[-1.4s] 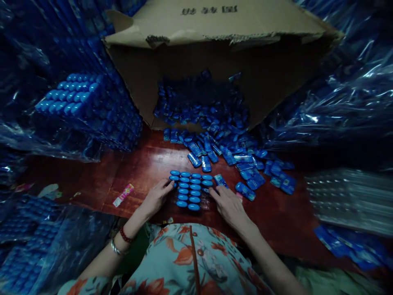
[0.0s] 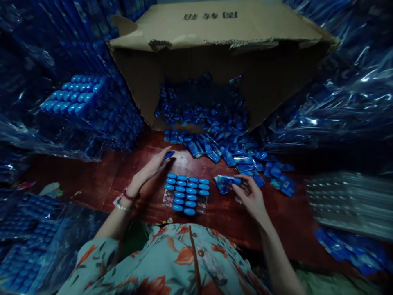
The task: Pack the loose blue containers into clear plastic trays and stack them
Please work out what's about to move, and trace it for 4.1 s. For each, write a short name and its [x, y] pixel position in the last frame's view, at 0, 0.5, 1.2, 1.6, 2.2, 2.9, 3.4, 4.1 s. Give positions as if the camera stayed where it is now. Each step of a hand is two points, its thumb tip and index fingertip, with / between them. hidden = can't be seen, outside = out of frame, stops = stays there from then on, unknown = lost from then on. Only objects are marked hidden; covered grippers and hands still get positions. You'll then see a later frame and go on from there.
small blue container: [169, 155] [163, 192] [171, 184] stops
small blue container: [231, 180] [205, 195] [205, 192] stops
small blue container: hidden hidden [185, 155] [185, 152] [151, 180] [169, 191] stops
small blue container: hidden [220, 184] [220, 184] [221, 184] [211, 205] [203, 196] stops
left hand: [170, 160]/[173, 150] [162, 193]/[162, 191] [170, 195]/[175, 193] [186, 157]/[190, 149] [152, 180]/[148, 174] [165, 203]/[174, 197] [160, 194]/[168, 187] [244, 179]/[255, 179]
right hand: [233, 183]/[233, 175] [215, 201]/[205, 194] [210, 202]/[204, 195] [220, 186]/[226, 184] [216, 210]/[213, 202] [209, 209]/[199, 203] [241, 201]/[232, 190] [260, 198]/[259, 187]

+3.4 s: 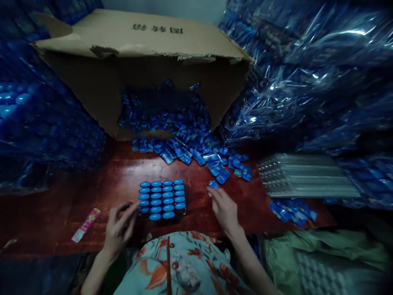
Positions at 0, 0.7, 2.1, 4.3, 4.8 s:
clear plastic tray of blue containers: [161, 202] [161, 202] [161, 202] [130, 189] outside
small blue container: hidden [221, 169] [122, 228] hidden hidden
small blue container: hidden [228, 184] [192, 212] hidden hidden
left hand: [133, 211]/[140, 202] [214, 176]/[222, 173] [123, 230]/[119, 222] [94, 203]/[75, 189] outside
right hand: [213, 197]/[205, 188] [229, 189]/[226, 180] [194, 216]/[192, 204] [141, 180]/[136, 152] outside

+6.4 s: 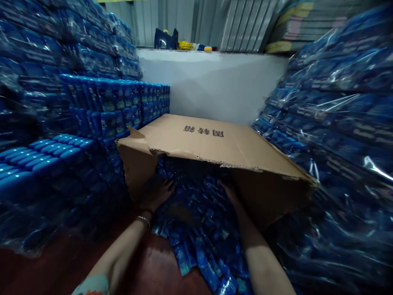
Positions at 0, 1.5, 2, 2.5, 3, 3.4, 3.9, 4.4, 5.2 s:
left hand: [173, 187]/[175, 181] outside/[162, 267] outside outside/[163, 277] outside outside outside/[154, 293] outside outside
right hand: [219, 178]/[218, 180] [167, 186]/[170, 183] [198, 288]/[187, 265] outside outside outside outside outside/[192, 290] outside

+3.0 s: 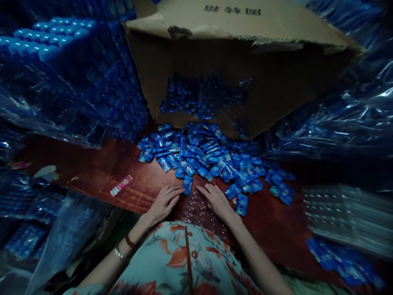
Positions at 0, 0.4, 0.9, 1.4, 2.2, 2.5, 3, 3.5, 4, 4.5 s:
clear plastic tray: [201, 213] [194, 205] stops
small blue container: hidden hidden hidden [170, 167] [179, 163] [176, 169] [193, 184] stops
small blue container: hidden hidden hidden [208, 169] [226, 187] [222, 188] [206, 189] [206, 188] stops
small blue container: hidden hidden hidden hidden hidden hidden [212, 180] [212, 180] [211, 179] [225, 201]
left hand: [177, 196]/[184, 191] [172, 177]/[177, 173] [179, 172]/[181, 163] [175, 168]/[176, 164] [178, 176]/[181, 165] [172, 173]/[177, 165] [192, 187]/[193, 184] [190, 192]/[197, 189] [189, 171]/[189, 161] unknown
right hand: [210, 196]/[195, 186] [201, 188]/[193, 182] [202, 171]/[200, 165] [204, 169]/[205, 162] [220, 188]/[219, 189] [219, 192]/[217, 186] [210, 195]/[205, 188] [206, 195]/[198, 188] [209, 179]/[217, 180] [225, 202]/[222, 196]

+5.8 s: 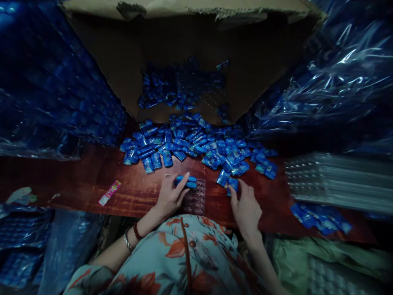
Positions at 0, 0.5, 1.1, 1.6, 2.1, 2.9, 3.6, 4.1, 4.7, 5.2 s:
small blue container: [223, 178] [226, 172] [173, 195] [174, 189] [177, 186] stops
small blue container: [233, 186] [240, 193] [199, 195] [187, 191] [188, 186] stops
small blue container: hidden hidden hidden hidden hidden [153, 162] [161, 192] [181, 195] [178, 188] [178, 188]
small blue container: hidden hidden hidden hidden hidden [170, 157] [208, 188] [191, 196] [189, 193] [189, 193]
small blue container: hidden hidden hidden hidden hidden hidden [144, 169] [144, 169] [143, 167] [156, 178]
small blue container: hidden hidden hidden hidden hidden hidden hidden hidden [208, 159] [215, 191]
left hand: [186, 188]/[190, 175] [222, 181]/[227, 171] [172, 199]/[177, 191] [168, 194]/[176, 185] [174, 192]/[181, 185] [160, 164]/[156, 155] [164, 190]/[164, 184] [179, 199]/[187, 194] [150, 166]/[141, 160] [156, 180]/[154, 178]
right hand: [228, 186]/[234, 180] [235, 190]/[239, 185] [203, 200]/[199, 194] [200, 199]/[189, 195] [200, 192]/[189, 190] [180, 168]/[174, 167] [210, 187]/[210, 180] [198, 196]/[191, 191] [209, 161]/[215, 156] [215, 194]/[216, 191]

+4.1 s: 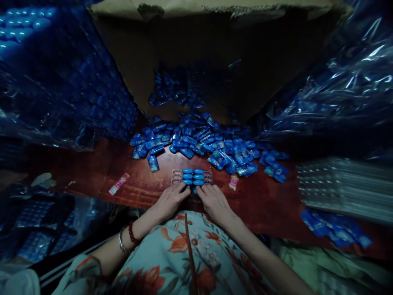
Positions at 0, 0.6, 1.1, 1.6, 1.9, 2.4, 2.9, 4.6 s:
small blue container: [153, 163] [151, 161] [163, 172] [178, 188] [181, 186] [185, 184] [183, 181] hidden
small blue container: hidden [215, 157] [221, 189] [193, 196] [193, 192] [193, 189] [194, 185] hidden
left hand: [185, 194]/[192, 190] [158, 161]/[150, 155] [163, 174]/[161, 172] [173, 191]/[181, 184] [175, 189]/[186, 183] [187, 187]/[194, 186] [174, 188]/[183, 182] [156, 175]/[155, 171]
right hand: [203, 193]/[196, 187] [216, 159]/[222, 155] [221, 192]/[221, 190] [202, 200]/[195, 195] [203, 198]/[197, 197] [198, 194]/[193, 193] [198, 193]/[193, 182] unknown

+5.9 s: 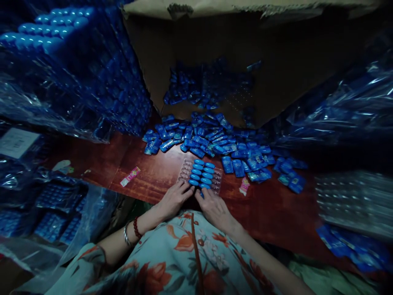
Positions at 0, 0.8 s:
left hand: [190, 194]/[198, 189] [190, 143]/[193, 142]
right hand: [203, 198]/[195, 192] [204, 151]/[205, 141]

